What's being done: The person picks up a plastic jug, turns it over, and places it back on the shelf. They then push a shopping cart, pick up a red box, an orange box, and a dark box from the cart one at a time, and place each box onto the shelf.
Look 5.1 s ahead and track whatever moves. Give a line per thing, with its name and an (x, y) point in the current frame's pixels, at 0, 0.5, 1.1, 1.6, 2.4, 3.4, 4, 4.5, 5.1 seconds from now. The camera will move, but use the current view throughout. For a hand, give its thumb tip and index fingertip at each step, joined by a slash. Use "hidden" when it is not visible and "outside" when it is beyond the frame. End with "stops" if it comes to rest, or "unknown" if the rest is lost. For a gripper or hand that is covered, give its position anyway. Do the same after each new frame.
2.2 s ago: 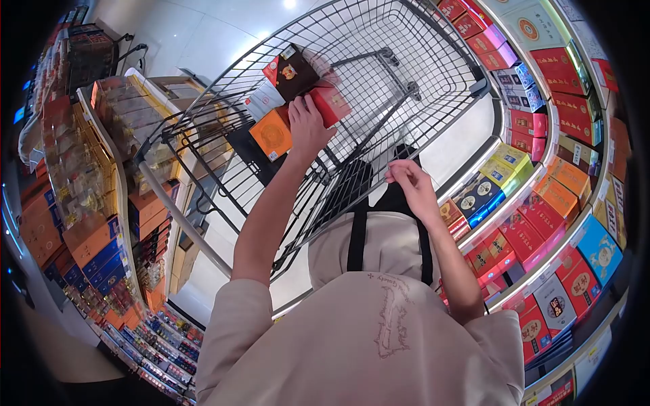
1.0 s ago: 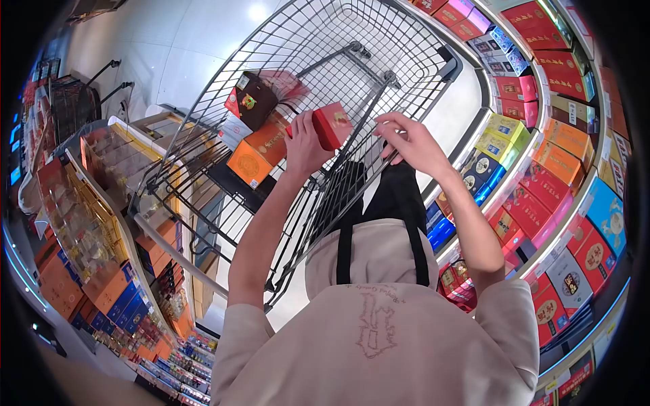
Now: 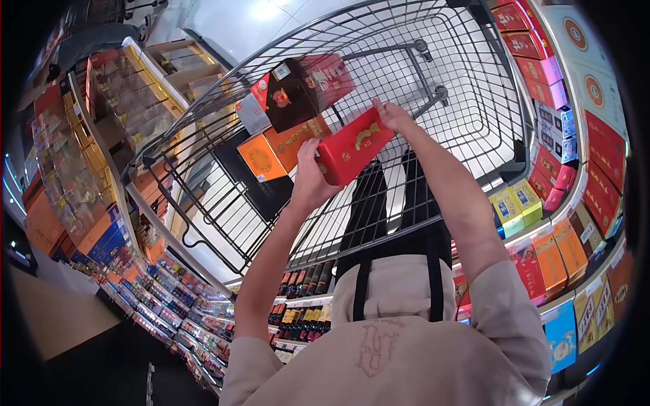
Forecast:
red box with gold bottle design: (354, 146) (358, 145) (323, 201) (284, 278) outside hidden hidden hidden hidden
left hand: (346, 180)/(318, 138) (349, 180)/(320, 136) (317, 266)/(253, 215) (216, 367)/(159, 263) unknown
right hand: (372, 99)/(383, 111) (377, 98)/(380, 113) (375, 109)/(352, 129) (363, 179)/(335, 182) (505, 367)/(492, 369) (558, 364)/(574, 352) (588, 335)/(603, 320) unknown

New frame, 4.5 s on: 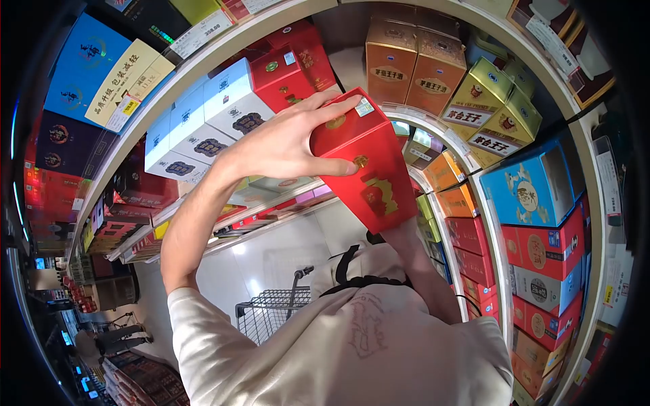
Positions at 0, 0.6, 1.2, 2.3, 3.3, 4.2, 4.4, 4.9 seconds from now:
red box with gold bottle design: (366, 162) (354, 93) (340, 77) (331, 75) (332, 72) stops
left hand: (345, 170)/(355, 99) (343, 89)/(353, 41) (333, 69)/(340, 29) (328, 67)/(333, 33) (322, 77)/(306, 40) (336, 150)/(338, 138) (339, 226)/(343, 216) (339, 333)/(339, 328)
right hand: (404, 185)/(386, 170) (378, 120)/(364, 117) (371, 105)/(356, 106) (362, 91)/(355, 102) (345, 105)/(348, 92) (370, 164)/(363, 164) (373, 202)/(366, 205) (351, 286)/(346, 287)

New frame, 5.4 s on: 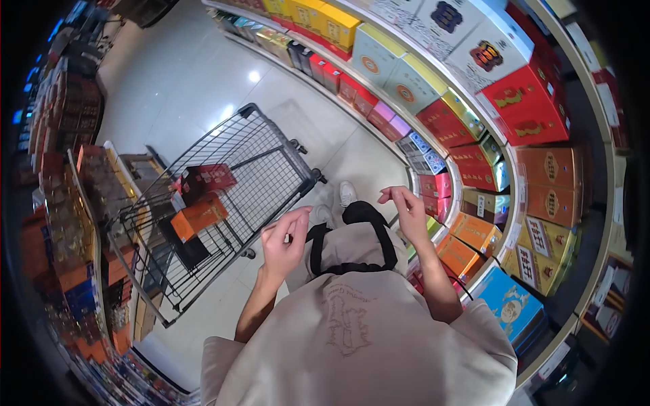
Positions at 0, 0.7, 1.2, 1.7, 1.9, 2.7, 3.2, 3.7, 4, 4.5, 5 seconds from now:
orange liquor box: (199, 216) (199, 216) (199, 216) (200, 216) (200, 216) (224, 216) (242, 206) (237, 204) (234, 204) (231, 204) (239, 210)
left hand: (302, 216)/(305, 209) (260, 251)/(257, 242) (188, 234)/(173, 235) (201, 218)/(173, 226) (199, 221)/(172, 226) (226, 220)/(194, 225) (242, 212)/(209, 211) (225, 211)/(209, 207) (223, 211)/(198, 208) stops
right hand: (394, 191)/(384, 192) (309, 169)/(306, 177) (240, 228)/(242, 232) (225, 250)/(228, 250) (234, 250)/(237, 249) (264, 240)/(265, 237) (303, 215)/(302, 212) (286, 209)/(284, 210) (247, 183)/(250, 184) (247, 184)/(249, 187) (251, 174)/(262, 186)

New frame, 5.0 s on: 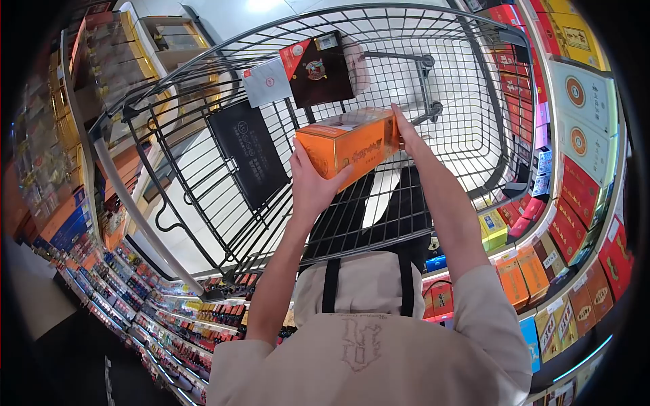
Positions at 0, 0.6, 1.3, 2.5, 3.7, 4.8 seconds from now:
orange liquor box: (347, 145) (324, 183) (336, 250) (543, 366) (549, 362) (553, 340)
left hand: (350, 169)/(291, 140) (294, 219)/(234, 169) (266, 304)/(203, 210) unknown
right hand: (391, 104)/(389, 121) (408, 103)/(383, 130) (408, 166)/(373, 166) (510, 328)/(504, 318) (494, 338)/(494, 323) (494, 331)/(502, 315)

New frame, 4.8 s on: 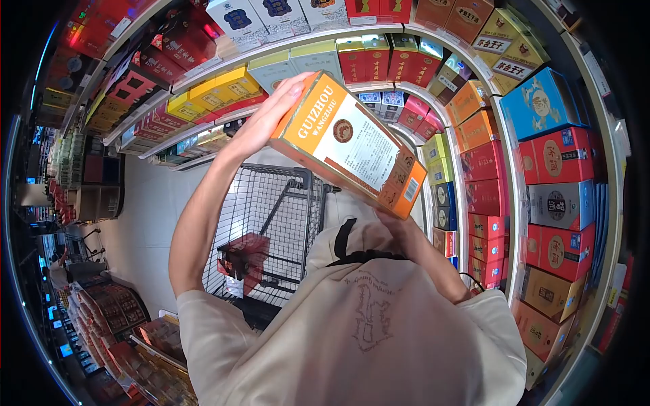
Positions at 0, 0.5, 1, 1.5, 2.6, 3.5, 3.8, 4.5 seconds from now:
orange liquor box: (347, 144) (351, 145) (354, 170) (356, 228) (288, 249) (295, 232) (292, 245) (278, 287)
left hand: (297, 84)/(311, 76) (335, 123)/(313, 80) (323, 219)/(296, 112) (321, 282)/(249, 232) (254, 288)/(206, 280) (268, 245)/(242, 236) (271, 258)/(244, 249) (273, 302)/(245, 295)
right hand: (379, 213)/(369, 202) (381, 200)/(368, 193) (390, 161)/(376, 155) (353, 183)/(341, 184) (255, 212)/(272, 222) (267, 208)/(283, 212) (262, 225)/(275, 229) (279, 258)/(289, 261)

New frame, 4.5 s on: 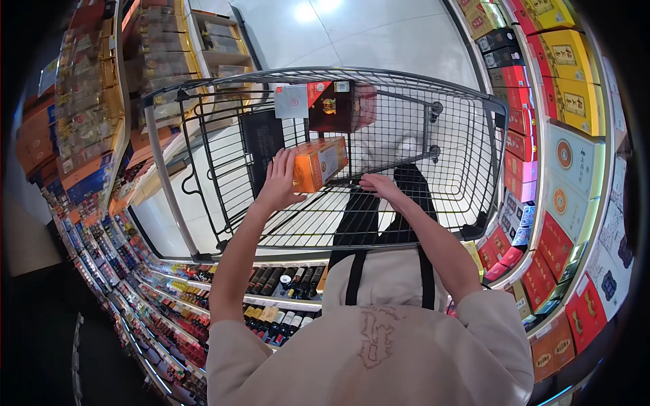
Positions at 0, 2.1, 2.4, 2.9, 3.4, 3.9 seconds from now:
orange liquor box: (317, 163) hidden hidden hidden (310, 134) (310, 134)
dark brown and red liquor box: (332, 106) (359, 166) (345, 197) (334, 256) (396, 325) (481, 353)
left hand: (301, 192)/(293, 150) (357, 198)/(302, 127) (332, 262)/(279, 170) (294, 324)/(262, 259) (353, 400)/(388, 401) (457, 399)/(504, 395)
right hand: (365, 174)/(361, 179) (427, 147)/(398, 143) (383, 178)/(373, 162) (371, 239)/(358, 219) (431, 285)/(436, 265) (489, 315)/(493, 300)

